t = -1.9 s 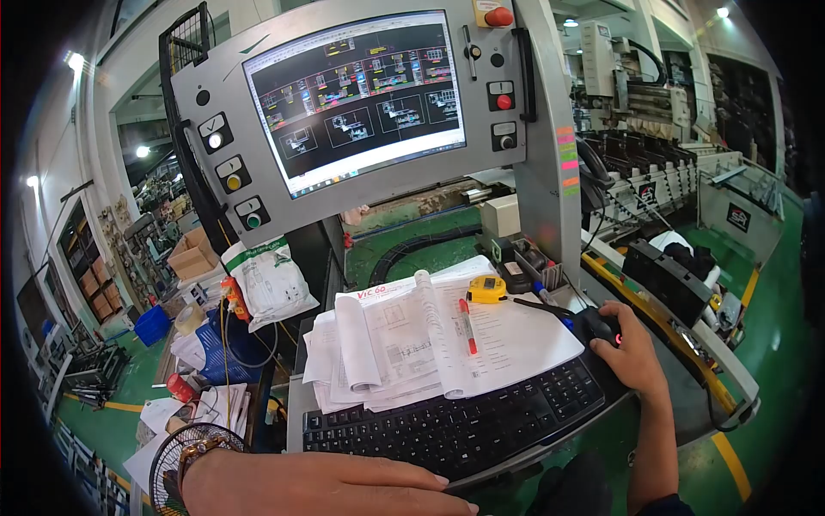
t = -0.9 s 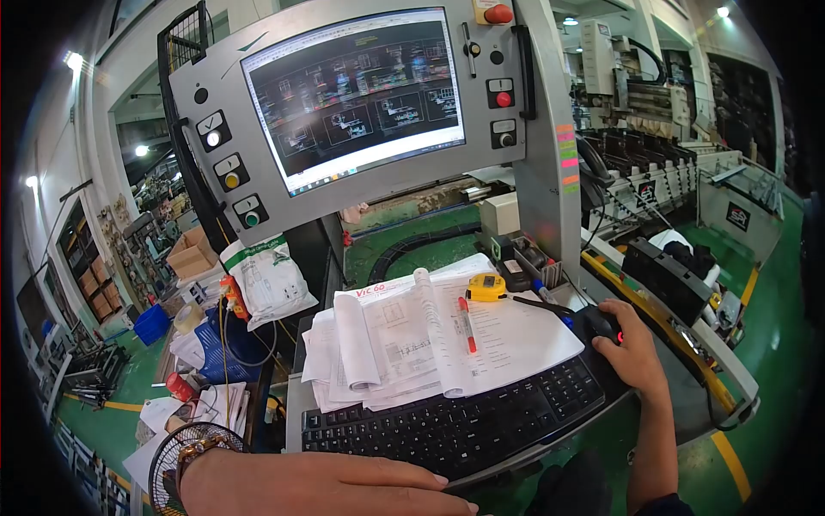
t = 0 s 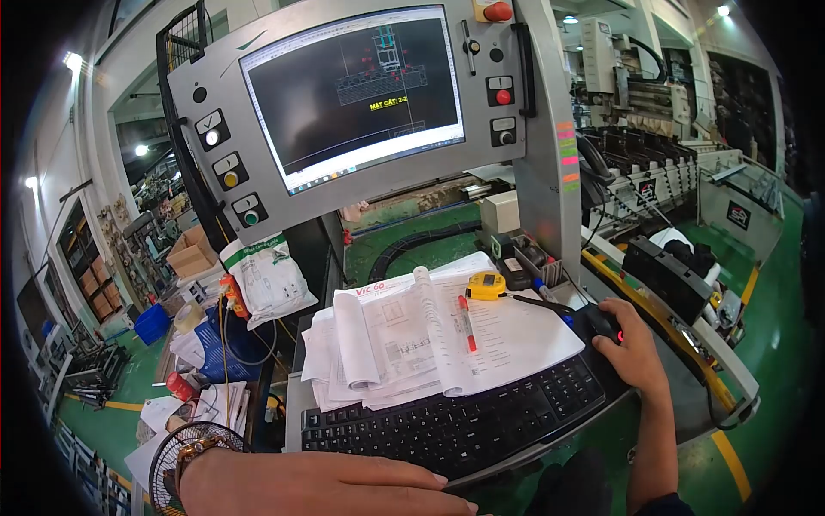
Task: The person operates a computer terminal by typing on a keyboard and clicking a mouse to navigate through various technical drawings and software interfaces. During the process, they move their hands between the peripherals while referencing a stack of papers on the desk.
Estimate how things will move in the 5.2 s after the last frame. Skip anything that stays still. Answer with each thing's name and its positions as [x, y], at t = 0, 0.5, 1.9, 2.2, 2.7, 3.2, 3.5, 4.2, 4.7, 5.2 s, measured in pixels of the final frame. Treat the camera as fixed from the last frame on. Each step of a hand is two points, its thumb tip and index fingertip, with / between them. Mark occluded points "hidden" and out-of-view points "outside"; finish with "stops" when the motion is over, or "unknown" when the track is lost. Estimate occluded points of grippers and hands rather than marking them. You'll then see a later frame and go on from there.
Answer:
right hand: [600, 342]/[606, 306] [600, 343]/[605, 307] [599, 346]/[604, 311] [599, 346]/[604, 310] [598, 344]/[602, 308] [602, 345]/[603, 307] [602, 347]/[599, 307] [604, 349]/[597, 309] [604, 352]/[598, 314] [604, 357]/[597, 321]

